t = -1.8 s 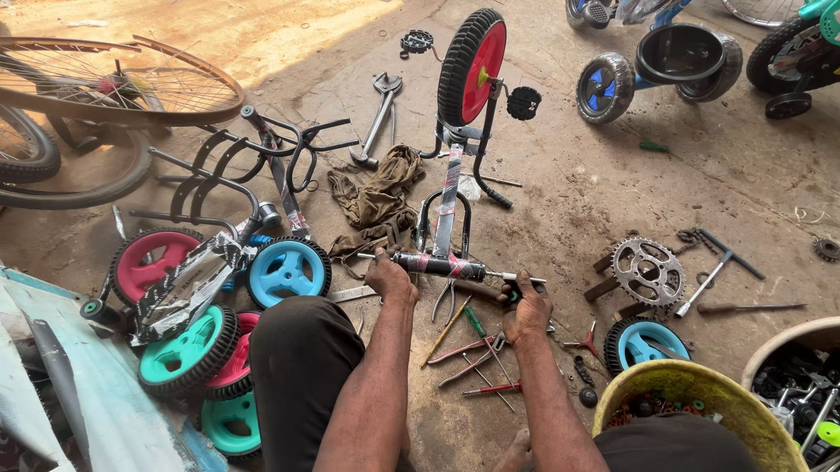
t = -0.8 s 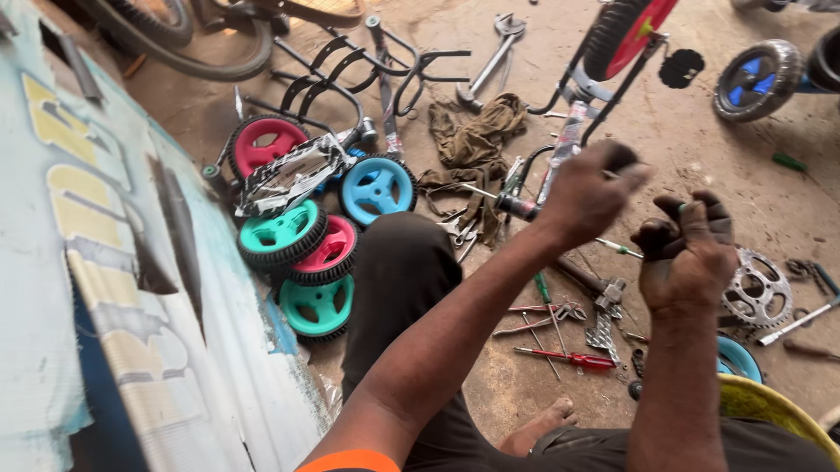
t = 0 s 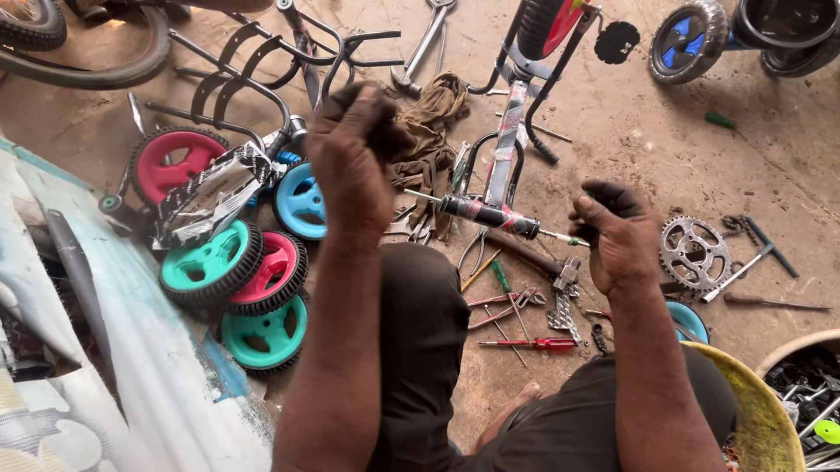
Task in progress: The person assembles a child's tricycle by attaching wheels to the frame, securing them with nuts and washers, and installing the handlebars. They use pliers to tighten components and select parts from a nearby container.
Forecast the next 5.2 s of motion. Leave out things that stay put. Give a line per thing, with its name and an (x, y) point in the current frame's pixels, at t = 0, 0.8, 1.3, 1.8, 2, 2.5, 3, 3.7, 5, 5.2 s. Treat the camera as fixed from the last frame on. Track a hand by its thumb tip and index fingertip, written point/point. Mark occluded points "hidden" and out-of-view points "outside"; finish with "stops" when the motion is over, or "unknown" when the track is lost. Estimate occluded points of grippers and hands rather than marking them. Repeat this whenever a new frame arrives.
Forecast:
tricycle frame with red front wheel: (509, 127) (509, 127) (509, 127) (509, 127) (509, 127) (515, 109) (515, 112) (502, 117) (508, 125) (505, 128)
pink wheel with black tire: (266, 270) (276, 256) (377, 129) (780, 178) (722, 201) (774, 216) (700, 258) (673, 240) (625, 229) (609, 235)
left hand: (368, 100)/(374, 94) (305, 286)/(286, 256) (347, 134)/(326, 104) (654, 141)/(658, 129) (654, 169)/(649, 166) (586, 213)/(572, 198) (571, 225)/(573, 215) (492, 161)/(469, 154) (478, 178)/(452, 198) (477, 179)/(454, 198)
right hand: (584, 195)/(586, 184) (630, 180)/(632, 172) (655, 208)/(644, 210) (768, 244)/(711, 207) (695, 238)/(677, 226) (767, 245)/(740, 228) (695, 285)/(679, 273) (644, 257)/(674, 256) (585, 250)/(610, 250) (646, 264)/(628, 254)

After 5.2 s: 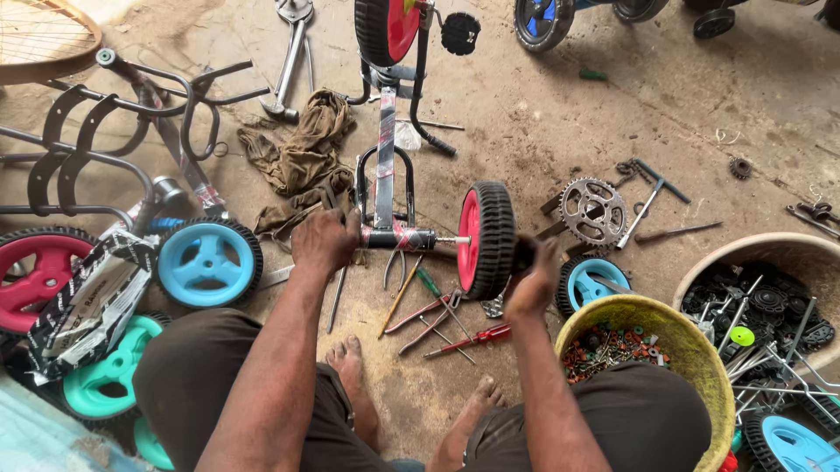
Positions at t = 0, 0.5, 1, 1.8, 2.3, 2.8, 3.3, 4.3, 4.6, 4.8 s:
tricycle frame with red front wheel: (386, 144) (375, 136) (374, 136) (375, 136) (382, 136) (393, 136) (387, 136) (398, 137) (406, 135) (406, 135)
pink wheel with black tire: (484, 240) (475, 237) (476, 235) (476, 235) (474, 233) (471, 241) (463, 239) (476, 244) stops
left hand: (356, 212)/(342, 236) (346, 208)/(338, 228) (349, 209)/(338, 235) (351, 208)/(340, 231) (344, 203)/(335, 222) (331, 193)/(321, 201) (321, 196)/(310, 211) (321, 197)/(319, 216) (328, 193)/(320, 203) (322, 192)/(319, 204)
right hand: (536, 249)/(521, 242) (503, 241)/(503, 232) (501, 235)/(504, 229) (497, 237)/(496, 228) (490, 234)/(486, 227) (471, 251)/(471, 233) (487, 240)/(491, 236) (480, 249)/(478, 240) stops

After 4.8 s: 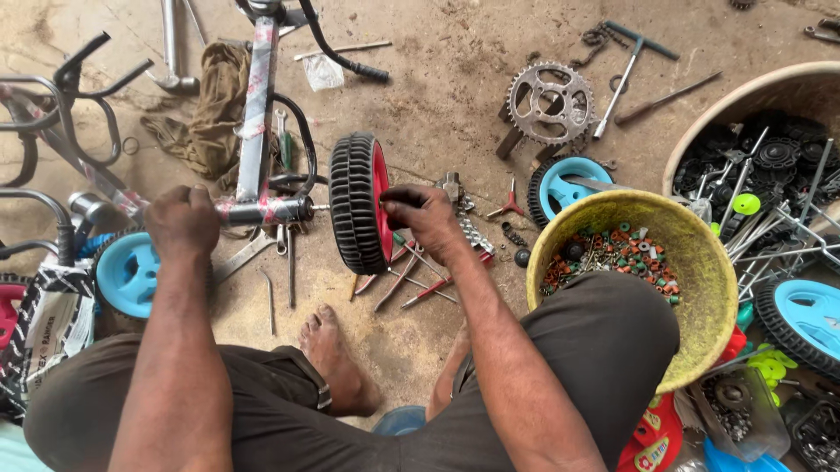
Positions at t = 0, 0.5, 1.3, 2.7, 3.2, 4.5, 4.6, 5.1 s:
tricycle frame with red front wheel: (259, 92) (265, 90) (280, 95) stops
left hand: (196, 187)/(203, 200) (208, 189)/(207, 205) (541, 261)/(540, 245) (512, 279)/(516, 269) (524, 281)/(522, 270) (507, 250)/(504, 238) (508, 254)/(506, 238) (515, 261)/(512, 243)
right hand: (385, 207)/(383, 199) (396, 212)/(387, 193) (658, 256)/(661, 243) (600, 315)/(593, 311) (615, 289)/(615, 282) (587, 267)/(593, 268) (582, 255)/(589, 258) (592, 246)/(597, 252)

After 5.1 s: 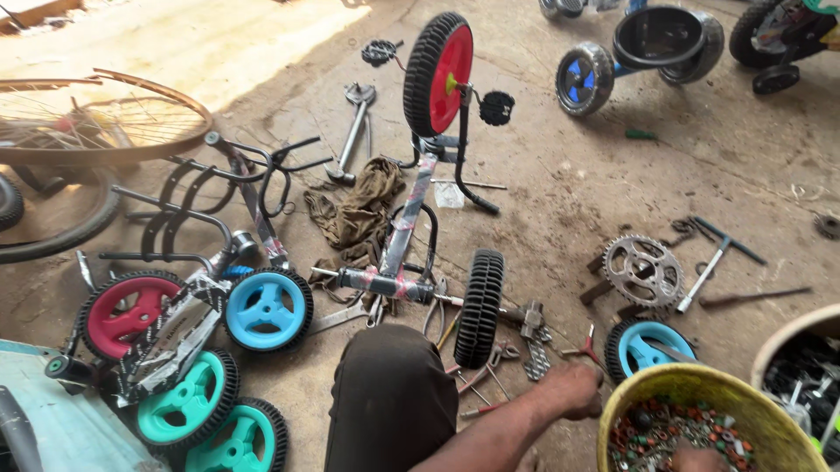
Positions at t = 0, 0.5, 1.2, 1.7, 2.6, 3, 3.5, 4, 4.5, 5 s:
small metal fastener: hidden hidden hidden (636, 394) (645, 394) (609, 347) (614, 352) hidden hidden hidden
left hand: (592, 408)/(591, 389) (604, 406)/(597, 393) (630, 383)/(630, 378) (629, 391)/(631, 390) (632, 388)/(634, 378) (623, 386)/(619, 382) (614, 389)/(608, 379) (617, 402)/(613, 395) (634, 441)/(634, 434) (614, 430)/(610, 424)
right hand: (677, 425)/(683, 434) (699, 432)/(704, 431) (652, 405)/(660, 386) (635, 405)/(655, 374) (641, 405)/(638, 374) (692, 429)/(703, 418) (744, 456)/(742, 445) (726, 445)/(726, 429) outside outside

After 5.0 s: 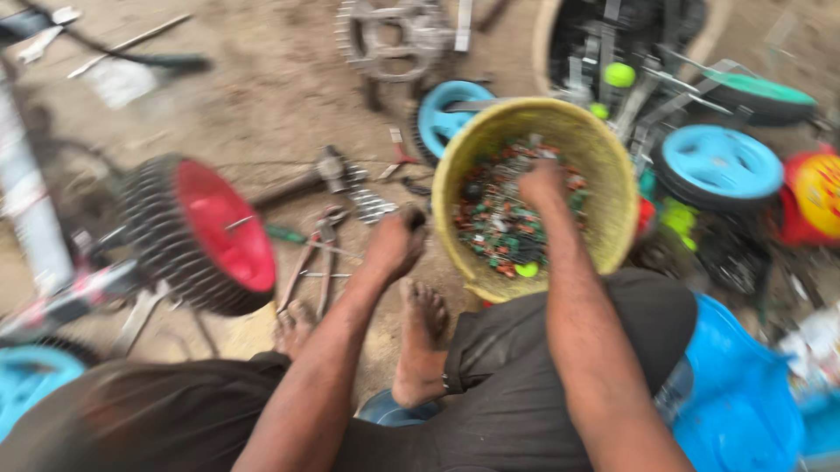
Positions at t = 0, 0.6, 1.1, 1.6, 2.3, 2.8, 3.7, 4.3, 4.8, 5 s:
pink wheel with black tire: (202, 233) (202, 233) (202, 233) (202, 233) (202, 233) (202, 233) (202, 233) (202, 233) (206, 259) (207, 261)
left hand: (427, 227)/(424, 222) (427, 215)/(422, 208) (429, 220)/(423, 218) (428, 217)/(422, 215) (387, 235)/(382, 232) (367, 252)/(364, 252) (378, 254)/(364, 249) (323, 241)/(317, 239) (272, 249)/(273, 231) (268, 252)/(273, 234)
right hand: (529, 189)/(529, 186) (515, 197)/(537, 189) (525, 189)/(524, 180) (522, 172)/(523, 171) (285, 199)/(276, 189) (262, 216)/(252, 210) (269, 234)/(259, 217) (267, 218)/(252, 207) (255, 229)/(247, 228) (254, 230)/(243, 226)

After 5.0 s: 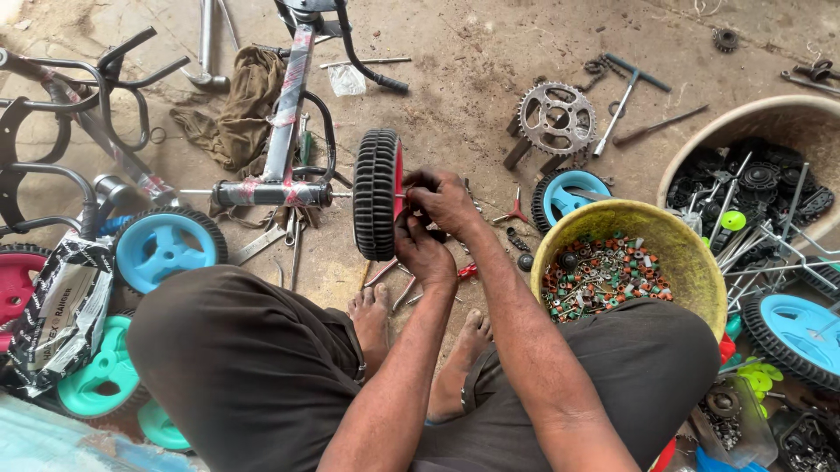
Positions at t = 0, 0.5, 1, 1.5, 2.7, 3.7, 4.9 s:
tricycle frame with red front wheel: (290, 92) (290, 92) (290, 92) (262, 92) (312, 84) stops
left hand: (408, 214)/(414, 205) (432, 221)/(430, 221) (331, 235)/(329, 241) (327, 173)/(329, 161) (424, 182)/(410, 179) (436, 192)/(421, 187) (435, 187)/(426, 182)
right hand: (411, 192)/(403, 186) (408, 197)/(399, 195) (402, 205)/(396, 199) (417, 209)/(412, 201) (415, 210)/(410, 201) (418, 207)/(411, 200) (410, 207)/(404, 207)

